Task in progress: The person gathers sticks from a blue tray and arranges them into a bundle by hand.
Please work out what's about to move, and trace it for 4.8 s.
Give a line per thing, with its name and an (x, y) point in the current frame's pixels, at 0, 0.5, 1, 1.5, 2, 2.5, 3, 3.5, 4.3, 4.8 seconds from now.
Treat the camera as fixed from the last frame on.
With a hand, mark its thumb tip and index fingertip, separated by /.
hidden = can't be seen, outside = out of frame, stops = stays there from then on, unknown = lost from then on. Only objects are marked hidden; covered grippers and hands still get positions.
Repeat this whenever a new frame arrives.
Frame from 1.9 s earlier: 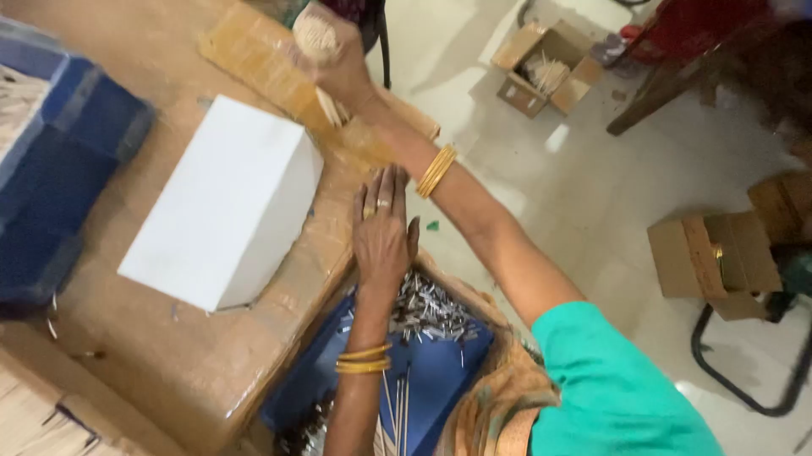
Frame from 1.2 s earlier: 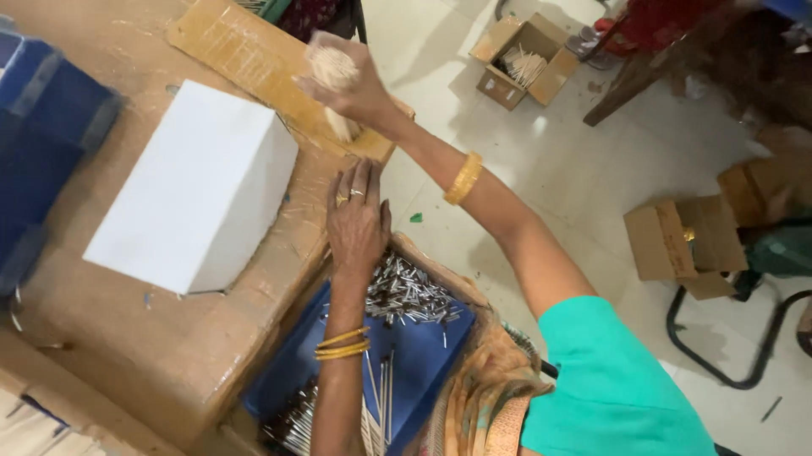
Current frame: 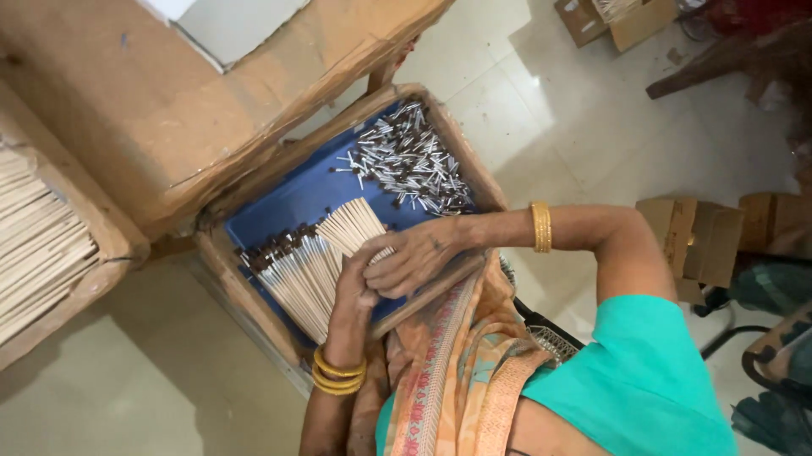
bundle of wooden sticks: (360, 236) (384, 272) (363, 273) (324, 279) (321, 277) (303, 284) (311, 284) (314, 286) (353, 288) (301, 301)
left hand: (370, 248)/(385, 240) (405, 278)/(405, 267) (389, 284)/(383, 271) (355, 283)/(344, 271) (352, 274)/(337, 262) (335, 276)/(329, 271) (338, 283)/(341, 275) (350, 280)/(343, 270) (360, 280)/(339, 273) (334, 299)/(315, 289)
right hand: (399, 294)/(374, 268) (377, 278)/(367, 274) (386, 273)/(357, 247) (375, 197)/(362, 186) (378, 206)/(372, 193) (378, 189)/(367, 185) (346, 204)/(343, 214) (349, 224)/(354, 227) (344, 239)/(349, 244) (343, 197)/(338, 188)

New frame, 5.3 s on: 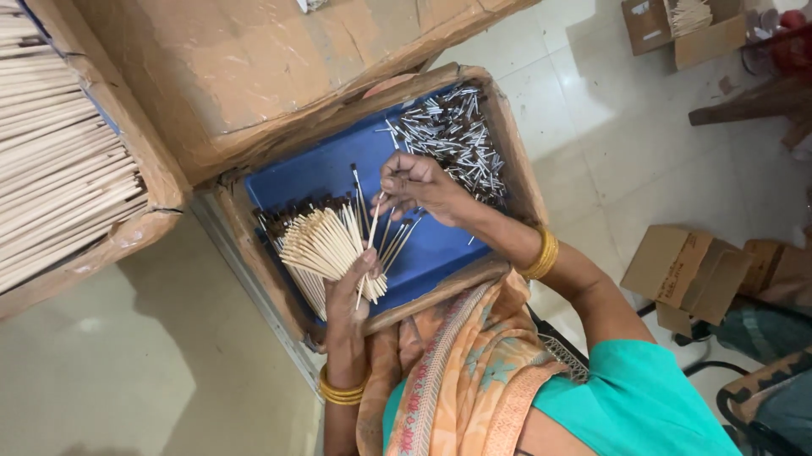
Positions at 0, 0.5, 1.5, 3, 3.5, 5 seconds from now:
bundle of wooden sticks: (331, 252) (388, 262) (320, 252) (338, 261) (329, 255) (327, 266)
wooden brush handle: (372, 236) (390, 221) hidden hidden hidden hidden
left hand: (368, 256)/(363, 245) (390, 251)/(366, 240) (352, 249)/(333, 236) (369, 267)/(357, 261) (365, 257)/(362, 246) (357, 274)/(347, 266)
right hand: (388, 181)/(385, 183) (390, 196)/(395, 199) (394, 165)/(390, 156) (390, 163)/(385, 144) (384, 187)/(380, 191) (394, 140)/(392, 126)

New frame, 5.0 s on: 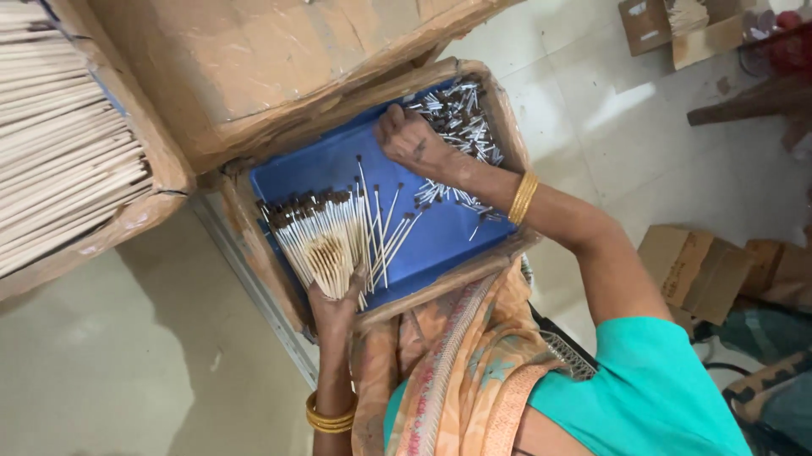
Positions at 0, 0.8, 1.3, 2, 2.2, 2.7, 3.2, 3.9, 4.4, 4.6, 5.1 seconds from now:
bundle of wooden sticks: (330, 265) (337, 257) (334, 255) (411, 255) (375, 249) (340, 253) (346, 255) (330, 267) (342, 255) (344, 258) (359, 260)
wooden brush handle: hidden hidden hidden hidden hidden (377, 232) (396, 236) hidden hidden hidden hidden
wooden brush handle: hidden hidden hidden hidden hidden hidden hidden hidden (385, 240) (391, 237) (402, 233)
left hand: (360, 273)/(350, 265) (371, 261)/(370, 251) (372, 258)/(369, 250) (403, 266)/(395, 235) (379, 269)/(364, 243) (373, 259)/(364, 244) (385, 260)/(381, 252) (365, 271)/(351, 264) (378, 259)/(376, 250) (382, 262)/(377, 252) (394, 261)/(383, 246)
right hand: (397, 141)/(395, 127) (393, 195)/(395, 198) (389, 198)/(388, 198) (446, 207)/(430, 190) (434, 174)/(423, 165) (414, 181)/(413, 177) (411, 200)/(412, 203) (416, 171)/(405, 161) (410, 185)/(406, 190) (409, 192)/(408, 195) (418, 195)/(419, 200)

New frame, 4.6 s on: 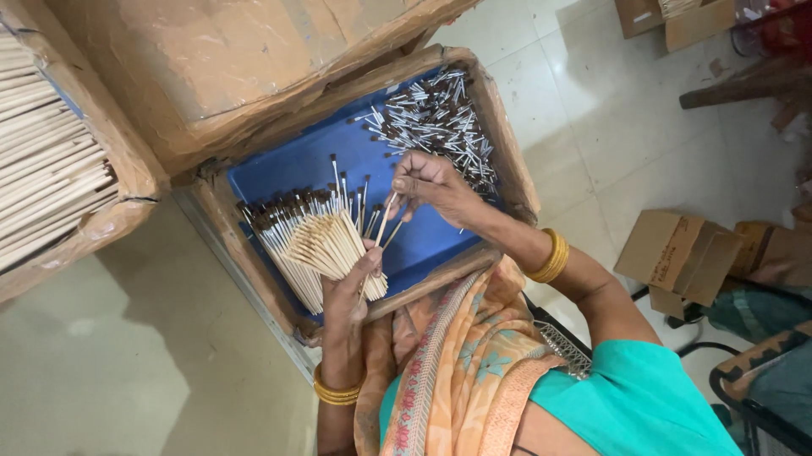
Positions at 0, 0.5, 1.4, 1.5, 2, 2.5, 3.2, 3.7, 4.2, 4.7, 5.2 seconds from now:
bundle of wooden sticks: (335, 251) (350, 252) (351, 247) (359, 248) (388, 272) (320, 242) (318, 242) (321, 235) (339, 240) (370, 254) (323, 258)
wooden brush handle: (382, 228) (394, 224) (397, 228) (397, 229) (395, 217) hidden hidden hidden hidden hidden hidden
wooden brush handle: hidden hidden hidden hidden hidden hidden hidden hidden (378, 223) (393, 215) hidden
left hand: (374, 254)/(369, 243) (386, 253)/(375, 237) (391, 252)/(383, 245) (392, 249)/(384, 242) (389, 255)/(379, 239) (359, 240)/(349, 227) (350, 241)/(337, 228) (356, 235)/(341, 223) (371, 244)/(370, 233) (381, 254)/(366, 242) (356, 255)/(339, 242)
right hand: (400, 181)/(399, 184) (409, 184)/(410, 189) (412, 194)/(413, 194) (412, 192)/(414, 193) (401, 186)/(401, 193) (249, 86)/(252, 63) (385, 120)/(370, 112) (378, 130)/(379, 119) (399, 165)/(400, 170) (379, 180)/(383, 182) (390, 130)/(386, 119)

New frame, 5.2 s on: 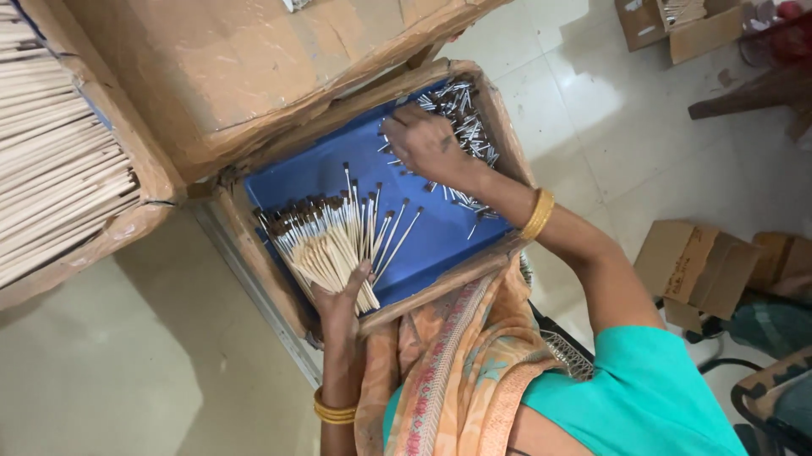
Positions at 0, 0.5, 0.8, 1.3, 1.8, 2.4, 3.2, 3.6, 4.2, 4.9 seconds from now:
bundle of wooden sticks: (331, 266) (341, 254) (383, 266) (325, 270) (335, 256) (326, 270) (330, 260) (329, 273) (324, 259) (331, 275)
left hand: (363, 263)/(347, 251) (375, 255)/(374, 246) (392, 254)/(379, 247) (359, 268)/(338, 258) (371, 258)/(368, 247) (359, 273)/(349, 268) (369, 259)/(358, 251) (359, 273)/(349, 268) (362, 259)/(360, 249) (360, 278)/(346, 269)
right hand: (395, 143)/(391, 134) (394, 180)/(392, 185) (392, 198)/(397, 202) (382, 153)/(378, 141) (388, 188)/(387, 195) (378, 146)/(377, 133) (376, 202)/(377, 208) (381, 143)/(384, 134) (380, 189)/(377, 195) (409, 142)/(402, 123)

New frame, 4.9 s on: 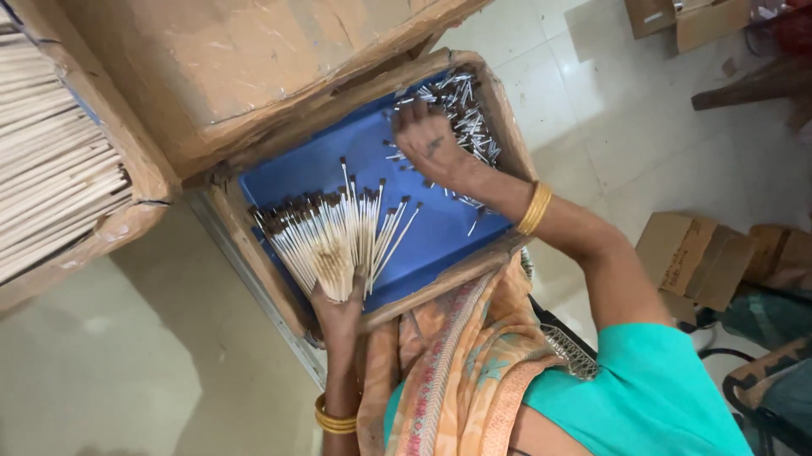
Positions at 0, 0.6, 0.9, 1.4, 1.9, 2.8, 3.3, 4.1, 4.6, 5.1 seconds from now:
bundle of wooden sticks: (332, 271) (339, 252) (345, 251) (329, 268) (330, 254) (321, 263) (335, 255) (324, 264) (334, 251) (337, 254)
left hand: (362, 274)/(348, 265) (376, 253)/(371, 246) (382, 253)/(376, 245) (359, 274)/(349, 266) (365, 259)/(363, 249) (352, 267)/(344, 260) (369, 256)/(367, 247) (357, 270)/(346, 263) (370, 251)/(368, 243) (370, 256)/(373, 251)
right hand: (412, 135)/(405, 115) (390, 181)/(389, 183) (392, 197)/(396, 200) (383, 151)/(378, 136) (383, 185)/(383, 188) (396, 141)/(384, 117) (384, 184)/(383, 188) (388, 134)/(382, 124) (389, 184)/(389, 189) (390, 204)/(391, 207)

